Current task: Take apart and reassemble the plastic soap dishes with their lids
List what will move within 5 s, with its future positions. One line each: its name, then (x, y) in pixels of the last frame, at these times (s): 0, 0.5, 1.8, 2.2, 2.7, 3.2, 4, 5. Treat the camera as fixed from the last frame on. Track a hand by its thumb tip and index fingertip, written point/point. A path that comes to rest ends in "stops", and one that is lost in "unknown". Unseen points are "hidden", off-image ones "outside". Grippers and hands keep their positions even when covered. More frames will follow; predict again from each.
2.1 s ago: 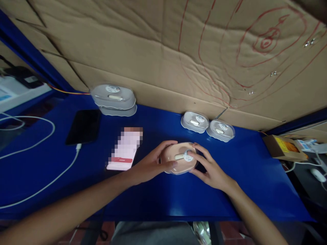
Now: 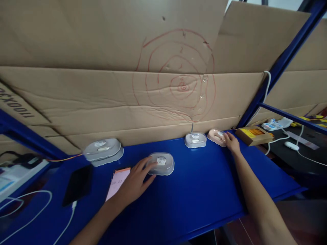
peach soap dish body: (218, 138) hidden (188, 140) stops
grey soap dish body: (160, 164) (157, 167) (164, 184) (159, 179) (169, 170) (163, 179) (158, 174) (154, 173)
clear lid with sticker: (218, 136) hidden (189, 138) stops
clear lid with sticker: (160, 162) (157, 165) (169, 162) (167, 159) (167, 159) (167, 159) (167, 159) (153, 171)
cream soap dish base: (160, 164) (158, 167) (165, 184) (162, 192) (158, 187) (146, 158) (147, 178) (156, 173)
cream soap dish base: (218, 138) hidden (188, 141) stops
left hand: (154, 173)/(158, 163) (151, 178)/(156, 167) (159, 202)/(158, 165) (160, 193)/(154, 162) (154, 201)/(153, 163) (143, 167)/(140, 155) (159, 189)/(149, 160) (144, 167)/(150, 162)

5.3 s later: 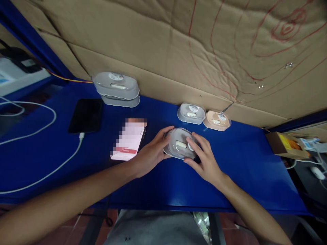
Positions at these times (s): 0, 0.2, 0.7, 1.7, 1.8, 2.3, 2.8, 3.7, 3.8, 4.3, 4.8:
grey soap dish body: (180, 144) (182, 145) (183, 145) (198, 147) (210, 146) (242, 131) (217, 122) (208, 120) stops
grey soap dish body: (192, 114) (192, 114) (192, 114) (192, 114) (192, 114) (184, 129) (186, 147) (181, 157) (182, 156) (205, 144) (192, 144)
clear lid with sticker: (182, 142) (184, 143) (182, 144) (200, 145) (213, 145) (244, 129) (218, 120) (209, 117) stops
clear lid with sticker: (192, 112) (192, 112) (192, 112) (192, 112) (192, 112) (186, 127) (188, 146) (198, 134) stops
cream soap dish base: (180, 144) (182, 145) (182, 145) (198, 147) (211, 146) (243, 131) (217, 122) (208, 120) stops
cream soap dish base: (192, 114) (192, 114) (192, 114) (192, 114) (192, 114) (184, 129) (186, 147) (181, 157) (182, 155) (178, 160) (172, 155)
left hand: (172, 135)/(176, 129) (173, 135)/(177, 130) (170, 134)/(176, 129) (181, 136)/(188, 123) (187, 132)/(194, 118) (179, 139)/(185, 130) (174, 156)/(185, 143) (169, 169)/(183, 139) (173, 169)/(183, 137) (171, 170)/(179, 134) (175, 136)/(176, 134)
right hand: (185, 160)/(187, 139) (187, 162)/(189, 142) (185, 162)/(187, 142) (205, 159)/(202, 141) (216, 157)/(214, 140) (248, 136)/(248, 127) (222, 130)/(226, 119) (199, 147)/(195, 133) (196, 157)/(190, 145) (217, 142)/(205, 149) (195, 163)/(195, 149)

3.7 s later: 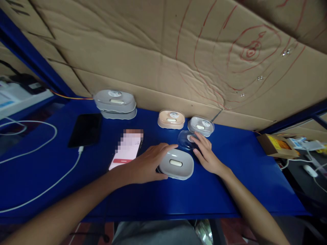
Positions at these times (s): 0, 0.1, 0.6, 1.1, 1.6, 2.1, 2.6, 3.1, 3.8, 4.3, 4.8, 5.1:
peach soap dish body: (171, 120) (171, 120) (171, 120) (171, 120) (171, 120) (171, 120) (171, 120) (171, 120) (171, 120) (178, 136) (180, 156) (177, 162)
grey soap dish body: (176, 164) (178, 163) (198, 150) (186, 150) (174, 158) (170, 156) (172, 155) (171, 156) (203, 156) (225, 133) (199, 124) (199, 124)
clear lid with sticker: (172, 118) (172, 118) (172, 118) (172, 118) (172, 118) (172, 118) (172, 118) (172, 118) (172, 118) (178, 134) (181, 154) (182, 156)
clear lid with sticker: (188, 140) (186, 140) (186, 140) (186, 140) (186, 140) (189, 140) (169, 154) (171, 155) (205, 154) (226, 131) (200, 122) (200, 122)
cream soap dish base: (176, 163) (178, 162) (174, 167) (168, 162) (161, 160) (170, 156) (172, 155) (172, 156) (203, 156) (225, 134) (199, 125) (199, 125)
cream soap dish base: (171, 120) (171, 120) (171, 120) (171, 120) (171, 120) (171, 120) (171, 120) (171, 120) (171, 120) (178, 136) (180, 156) (177, 162)
left hand: (166, 176)/(178, 146) (170, 176)/(178, 144) (168, 177)/(174, 142) (169, 144)/(171, 141) (171, 145)/(175, 140) (163, 140)/(165, 138) (165, 139)/(172, 140) (169, 144)/(173, 142) (174, 149)/(177, 136) (171, 145)/(177, 137) (170, 165)/(180, 154) (170, 174)/(177, 145)
right hand: (194, 153)/(189, 140) (191, 163)/(185, 151) (208, 146)/(199, 154) (190, 168)/(189, 154) (179, 172)/(173, 159) (191, 150)/(190, 136) (184, 167)/(179, 152) (183, 169)/(178, 152) (211, 166)/(206, 148) (229, 139)/(227, 130) (199, 148)/(198, 132) (187, 170)/(183, 150)

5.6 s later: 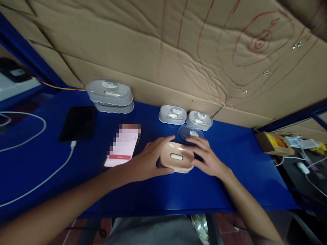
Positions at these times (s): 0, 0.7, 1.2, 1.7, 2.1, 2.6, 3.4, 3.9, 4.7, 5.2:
peach soap dish body: (177, 157) (199, 137) (189, 143) (174, 156) (169, 148) (170, 151) (183, 150) (227, 132) (199, 120) (199, 120)
grey soap dish body: (172, 115) (172, 115) (172, 115) (172, 115) (172, 115) (172, 115) (172, 115) (172, 115) (183, 147) (177, 160)
clear lid with sticker: (191, 135) (191, 135) (191, 135) (191, 135) (190, 133) (173, 149) (184, 148) (228, 130) (200, 118) (200, 118)
clear lid with sticker: (173, 113) (173, 113) (173, 113) (173, 113) (173, 113) (173, 113) (173, 113) (173, 113) (187, 146) (189, 136)
cream soap dish base: (172, 116) (172, 116) (172, 116) (172, 116) (172, 116) (172, 116) (172, 116) (172, 116) (183, 147) (177, 160)
cream soap dish base: (177, 157) (172, 163) (169, 161) (174, 155) (170, 147) (171, 150) (183, 150) (226, 132) (197, 122) (197, 122)
left hand: (172, 171)/(174, 138) (169, 163)/(175, 145) (172, 161)/(174, 145) (169, 144)/(173, 138) (161, 135)/(164, 131) (163, 136)/(170, 135) (169, 147)/(173, 140) (171, 137)/(173, 125) (173, 161)/(182, 147) (168, 174)/(176, 142)
right hand: (188, 162)/(183, 147) (212, 132)/(195, 130) (194, 162)/(191, 148) (181, 173)/(175, 158) (194, 144)/(193, 131) (183, 165)/(179, 150) (190, 163)/(187, 145) (230, 137)/(229, 129) (196, 152)/(198, 130) (191, 147)/(190, 133)

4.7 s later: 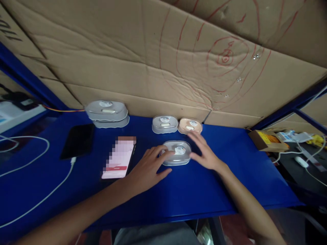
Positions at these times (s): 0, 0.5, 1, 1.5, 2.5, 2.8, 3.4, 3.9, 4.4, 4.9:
grey soap dish body: (176, 153) (171, 165) (170, 158) (194, 139) (168, 156) (166, 155) (165, 152) (165, 153) (184, 148) (216, 131)
clear lid with sticker: (177, 151) (179, 141) (173, 139) (173, 139) (173, 139) (177, 139) (163, 150) (162, 152) (183, 146) (216, 129)
cream soap dish base: (176, 153) (171, 166) (171, 174) (169, 163) (169, 156) (166, 155) (167, 153) (167, 153) (185, 148) (216, 131)
left hand: (167, 167)/(174, 153) (164, 181)/(169, 149) (169, 175)/(165, 142) (158, 145)/(160, 145) (165, 161)/(164, 141) (159, 151)/(158, 140) (155, 146)/(160, 137) (156, 146)/(160, 139) (162, 158)/(166, 147) (165, 144)/(166, 129)
right hand: (188, 156)/(188, 135) (185, 153)/(183, 139) (176, 173)/(173, 162) (206, 134)/(190, 137) (172, 175)/(170, 159) (180, 158)/(178, 144) (175, 168)/(174, 147) (174, 171)/(171, 151) (193, 158)/(189, 144) (223, 136)/(222, 127)

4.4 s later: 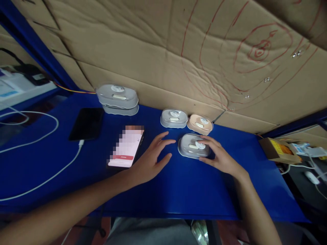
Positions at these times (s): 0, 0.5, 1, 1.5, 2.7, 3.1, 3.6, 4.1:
grey soap dish body: (194, 146) (226, 132) (211, 129) (198, 123) stops
grey soap dish body: (174, 119) (175, 119) (170, 139) (181, 166) (181, 160) (182, 158) (203, 142) (207, 140)
clear lid with sticker: (195, 144) (227, 130) (212, 127) (199, 121) stops
clear lid with sticker: (174, 117) (176, 117) (171, 137) (183, 163) (193, 140) stops
cream soap dish base: (194, 146) (226, 133) (210, 130) (197, 124) stops
cream soap dish base: (174, 119) (175, 119) (170, 139) (181, 166) (181, 160) (175, 173) (173, 163) (177, 148)
left hand: (171, 153)/(176, 142) (174, 139)/(177, 124) (164, 146)/(169, 139) (175, 138)/(173, 127) (170, 174)/(179, 142) (177, 171)/(178, 140) (169, 162)/(176, 148) (173, 151)/(177, 148)
right hand: (201, 158)/(199, 143) (233, 140)/(232, 130) (215, 138)/(217, 126) (182, 183)/(179, 151) (194, 150)/(196, 135) (184, 176)/(182, 161) (217, 137)/(199, 142) (221, 142)/(202, 142)

